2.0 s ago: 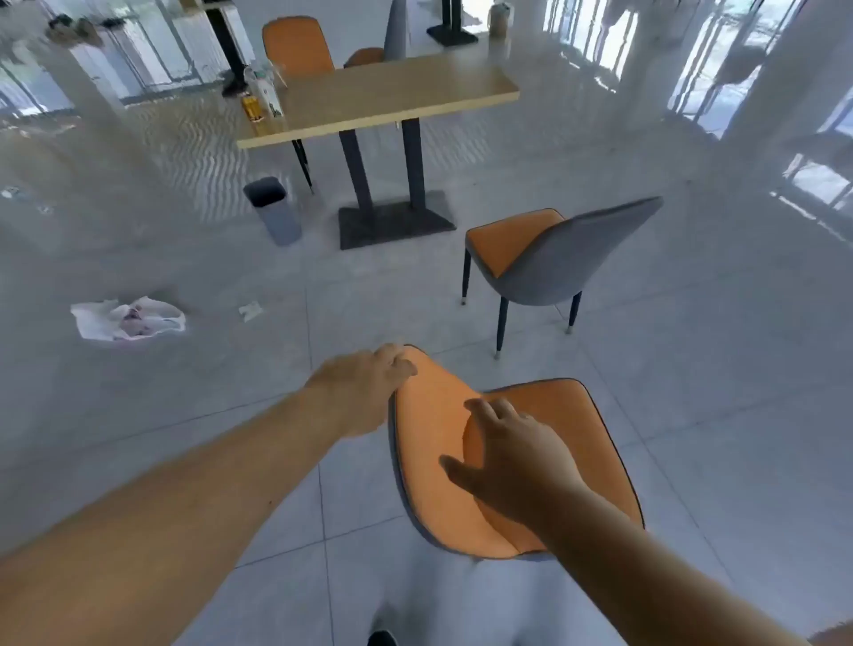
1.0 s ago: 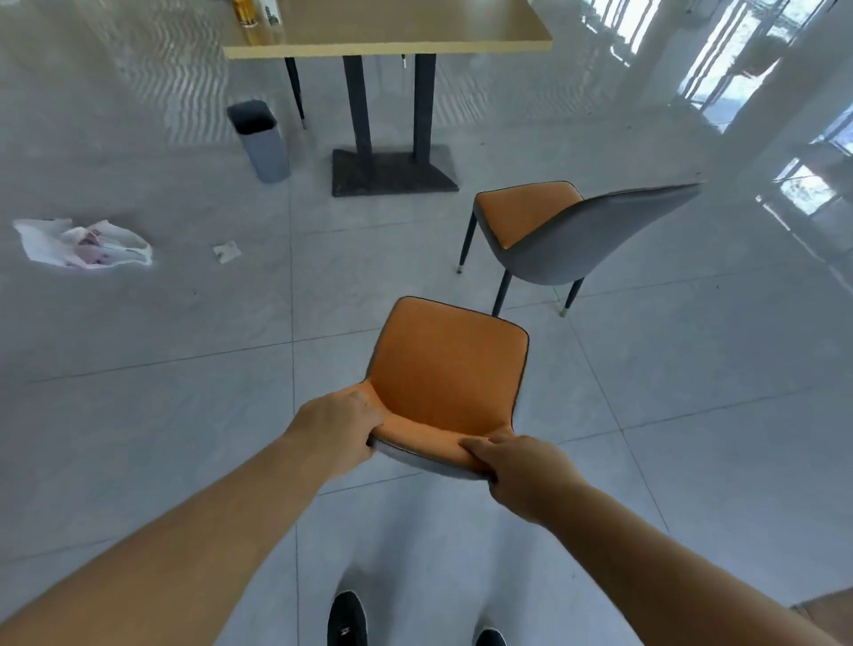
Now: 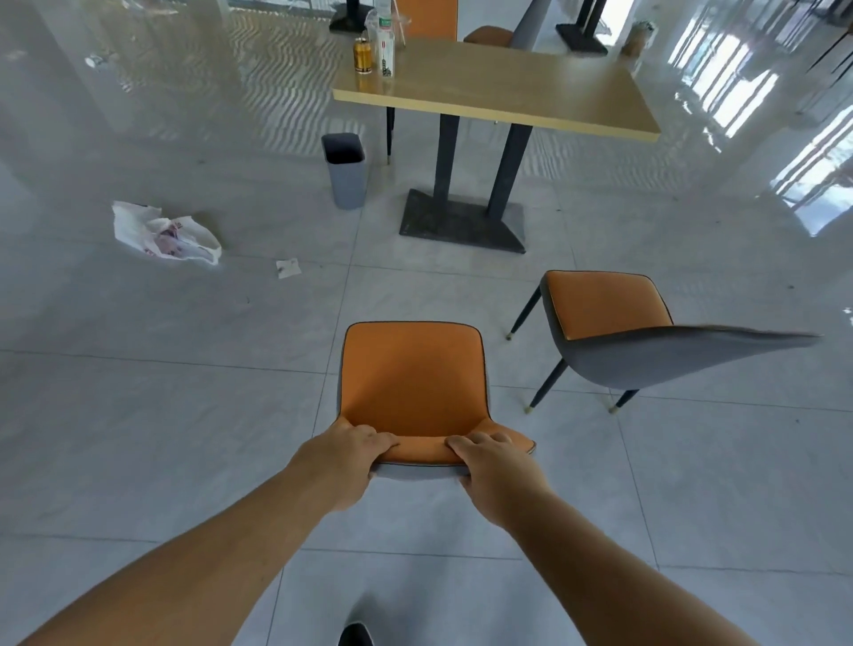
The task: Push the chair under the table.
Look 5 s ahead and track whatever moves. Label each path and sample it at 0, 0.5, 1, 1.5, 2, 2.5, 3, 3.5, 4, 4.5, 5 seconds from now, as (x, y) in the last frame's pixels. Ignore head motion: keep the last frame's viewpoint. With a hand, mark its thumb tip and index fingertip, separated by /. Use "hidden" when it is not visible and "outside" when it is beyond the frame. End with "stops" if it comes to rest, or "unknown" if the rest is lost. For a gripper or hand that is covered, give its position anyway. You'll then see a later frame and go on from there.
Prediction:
orange and gray chair: (416, 402) (421, 332) (422, 272) (425, 223) (438, 192) stops
orange and gray chair: (626, 336) (626, 336) (626, 336) (626, 336) (626, 336) (626, 336) (626, 336) (626, 336) (625, 330) (618, 345) (622, 319)
left hand: (381, 458)/(402, 429) (391, 337)/(409, 316) (399, 247)/(414, 232) (400, 185)/(413, 174) (416, 145)/(428, 136) (431, 127)/(432, 113) (578, 147)/(589, 129) (788, 298)/(796, 275) (772, 332)/(768, 305) (749, 338)/(720, 323) (731, 309)/(717, 294)
right hand: (453, 469)/(443, 439) (456, 344)/(447, 324) (454, 251)/(446, 237) (448, 188)/(444, 179) (464, 147)/(460, 138) (482, 141)/(491, 127) (638, 171)/(661, 159) outside (820, 348)/(827, 319) (787, 339)/(765, 318) (767, 311)/(747, 300)

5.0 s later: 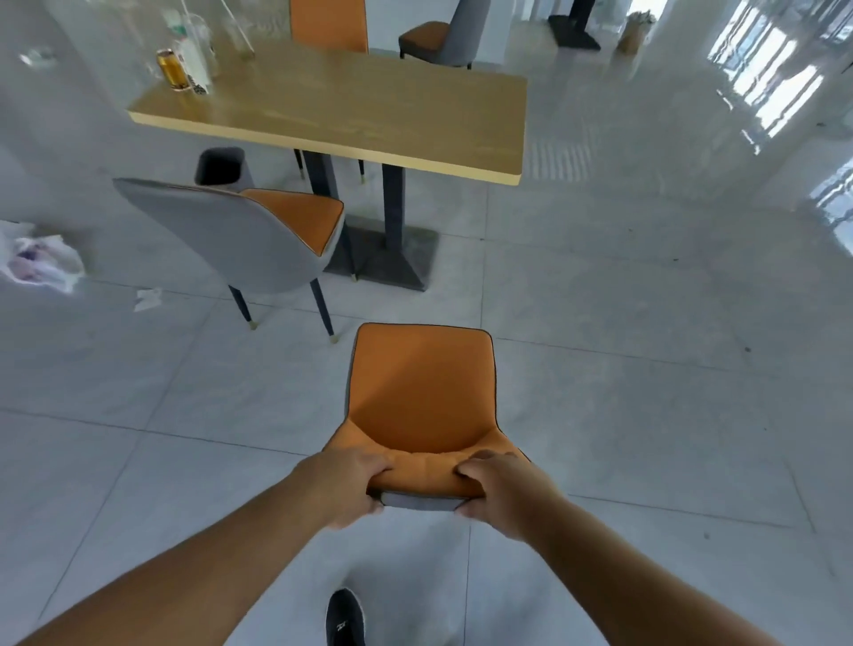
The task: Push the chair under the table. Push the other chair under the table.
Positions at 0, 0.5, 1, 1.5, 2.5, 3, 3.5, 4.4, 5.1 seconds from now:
orange and gray chair: (253, 237) (253, 237) (253, 237) (253, 237) (248, 220) (254, 215) stops
orange and gray chair: (422, 420) (407, 339) (409, 272) (411, 251) (379, 234) stops
left hand: (391, 500)/(402, 462) (362, 355)/(370, 334) (364, 260)/(372, 243) (358, 226)/(362, 216) (222, 220)/(228, 209) (281, 107)/(282, 94) outside outside outside
right hand: (453, 505)/(454, 471) (416, 361)/(421, 343) (413, 260)/(419, 253) (430, 248)/(430, 234) (325, 228)/(323, 231) (333, 121)/(358, 110) outside outside outside

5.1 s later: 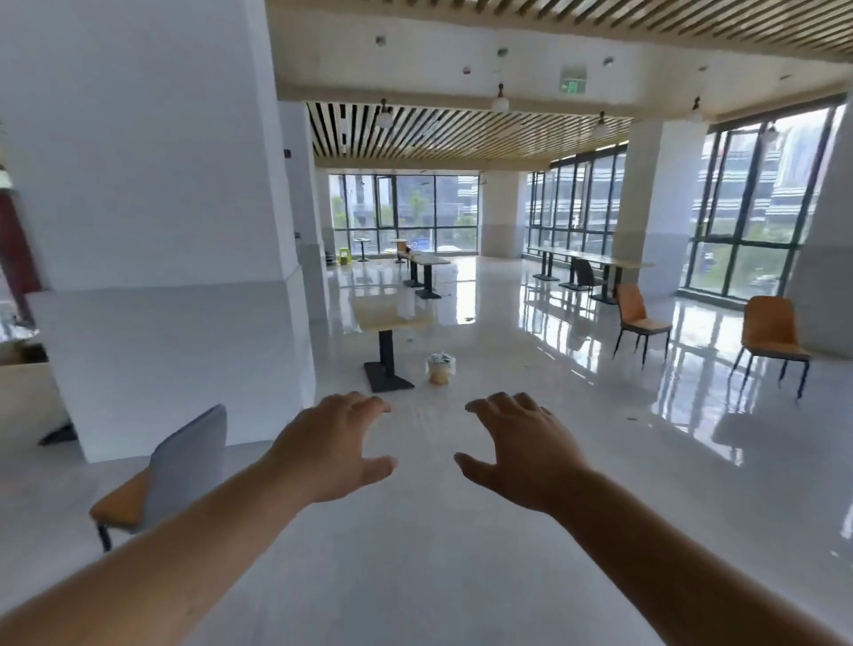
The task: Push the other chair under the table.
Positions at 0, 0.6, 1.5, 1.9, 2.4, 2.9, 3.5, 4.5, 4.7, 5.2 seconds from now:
orange and gray chair: (167, 482) (167, 482) (167, 482) (167, 482) (170, 481) (154, 507) (140, 605) outside outside outside
left hand: (401, 459)/(389, 402) (301, 354)/(292, 333) (220, 352)/(202, 348) (187, 401)/(166, 402) (183, 441)/(175, 440) (182, 454)/(179, 455) (201, 493)/(197, 492) (97, 577)/(86, 592) (71, 588)/(60, 604) (54, 581)/(41, 611)
right hand: (453, 454)/(465, 402) (332, 333)/(338, 319) (240, 332)/(235, 327) (214, 379)/(207, 376) (210, 423)/(205, 421) (198, 432)/(191, 433) (176, 476)/(168, 484) (29, 578)/(29, 589) outside outside

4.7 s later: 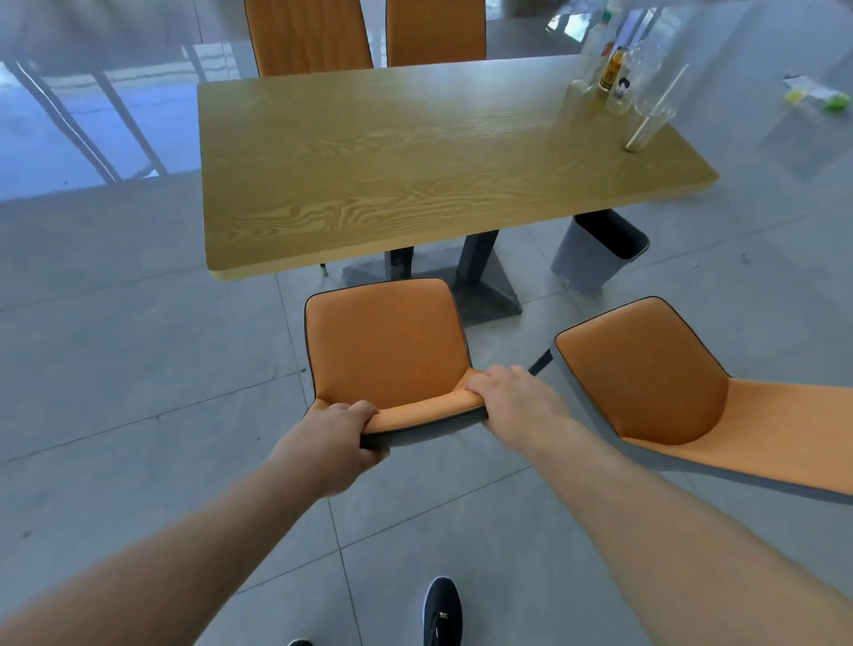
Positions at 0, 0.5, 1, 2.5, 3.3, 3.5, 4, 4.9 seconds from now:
orange and gray chair: (392, 366) (398, 361) (393, 362) (393, 362) (393, 362) (393, 362) (393, 362) (425, 354)
orange and gray chair: (680, 393) (680, 393) (680, 393) (732, 391) (661, 343) (649, 320) (635, 293) (639, 289)
left hand: (386, 442)/(382, 420) (417, 440)/(397, 404) (659, 532)/(606, 421) outside (750, 400)/(746, 376) (725, 367)/(719, 343) (701, 336)/(685, 308) (532, 373)/(523, 366)
right hand: (490, 402)/(471, 397) (496, 402)/(495, 366) (717, 519)/(710, 437) outside (799, 375)/(775, 360) (769, 341)/(746, 329) (734, 323)/(713, 301) (663, 336)/(665, 334)

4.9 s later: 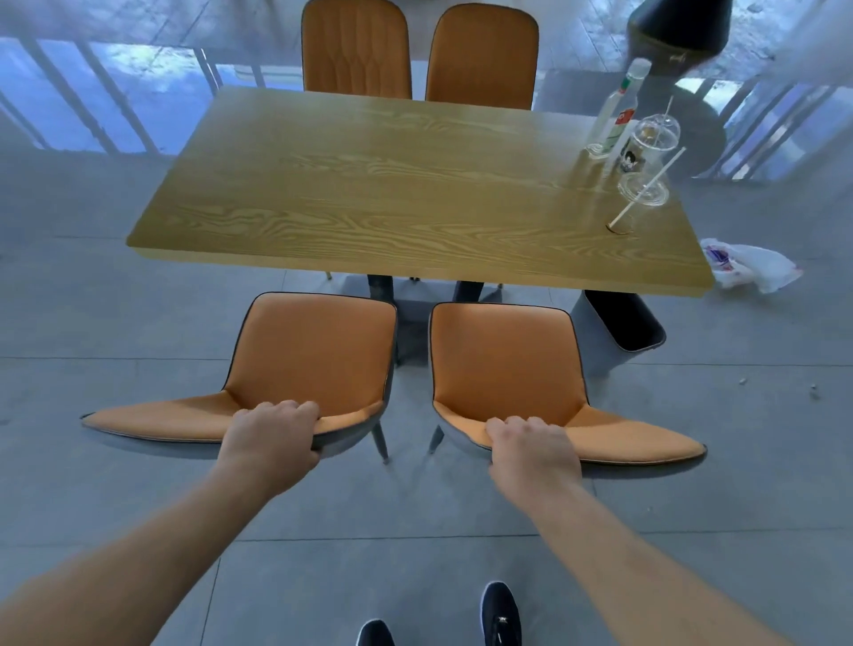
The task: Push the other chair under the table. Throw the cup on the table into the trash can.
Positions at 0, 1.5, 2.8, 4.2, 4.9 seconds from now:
orange and gray chair: (300, 380) (362, 367) stops
orange and gray chair: (520, 386) (587, 364) stops
left hand: (320, 436)/(313, 426) outside unknown
right hand: (501, 449)/(500, 448) outside unknown

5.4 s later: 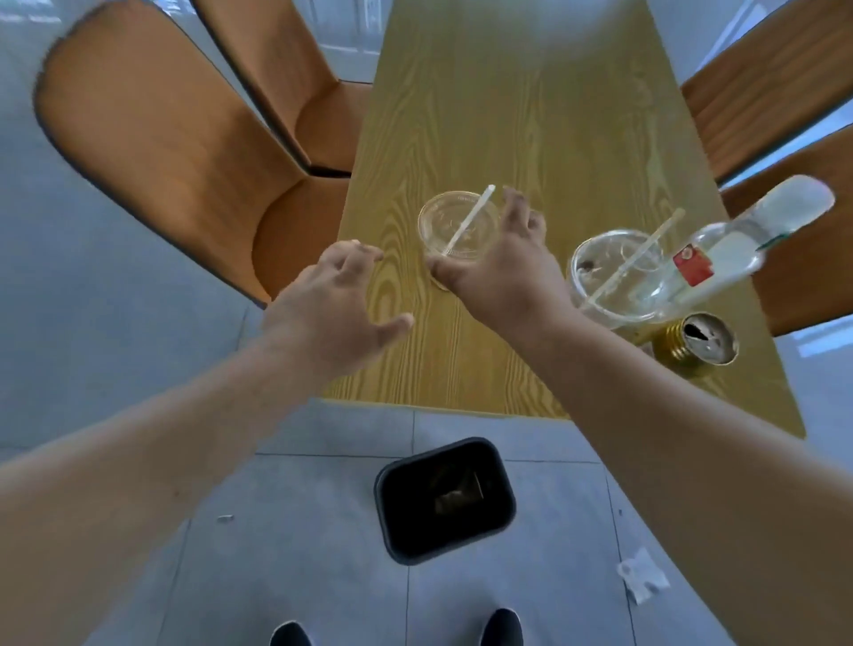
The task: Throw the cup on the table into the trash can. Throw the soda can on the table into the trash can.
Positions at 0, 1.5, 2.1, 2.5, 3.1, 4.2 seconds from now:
small clear plastic cup with straw: (456, 234) (441, 488) (455, 469) (455, 469) hidden hidden
tall clear plastic cup with straw: (613, 280) (613, 280) (613, 280) (613, 280) (445, 497) (457, 449)
left hand: (412, 310)/(374, 243) (418, 343)/(394, 307) (422, 355)/(406, 318) stops
right hand: (432, 255)/(512, 186) (451, 529)/(451, 463) (525, 415)/(563, 369) (565, 283)/(655, 236) (413, 553)/(451, 446) (632, 346)/(744, 326)

